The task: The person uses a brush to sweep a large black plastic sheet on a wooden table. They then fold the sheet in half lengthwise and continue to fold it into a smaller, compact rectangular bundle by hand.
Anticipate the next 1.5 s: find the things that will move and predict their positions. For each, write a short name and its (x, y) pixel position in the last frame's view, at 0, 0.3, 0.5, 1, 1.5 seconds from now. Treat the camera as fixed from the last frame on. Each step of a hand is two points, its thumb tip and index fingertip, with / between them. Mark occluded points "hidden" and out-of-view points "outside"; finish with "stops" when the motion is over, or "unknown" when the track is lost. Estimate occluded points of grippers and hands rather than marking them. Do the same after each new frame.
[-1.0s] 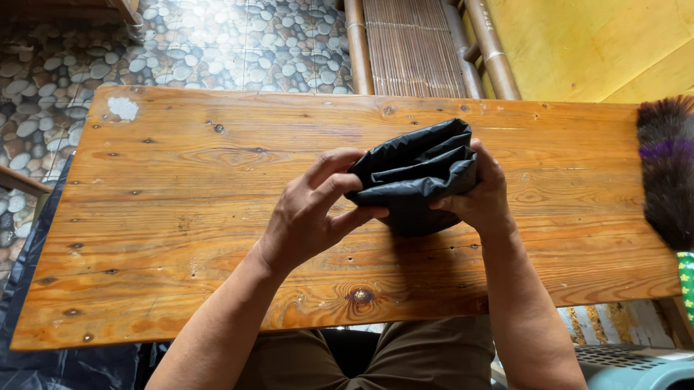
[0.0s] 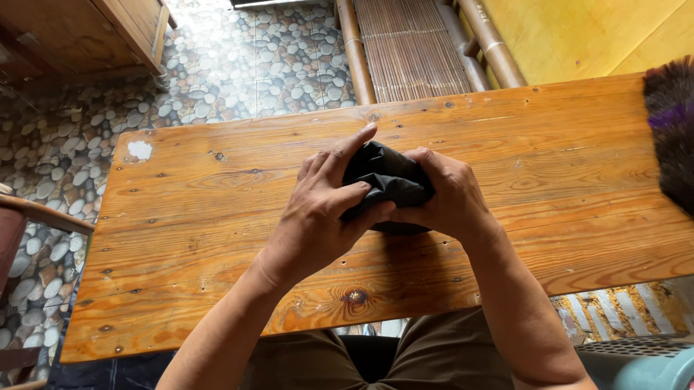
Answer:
folded black plastic sheet: (390, 186) (387, 185) (387, 193) (380, 200) (368, 193)
left hand: (392, 204)/(359, 209) (382, 199)/(359, 210) (386, 203)/(360, 203) (390, 208)/(367, 164) (376, 173)/(356, 147)
right hand: (382, 211)/(404, 165) (379, 226)/(401, 162) (381, 215)/(402, 168) (379, 212)/(399, 179) (360, 205)/(381, 144)

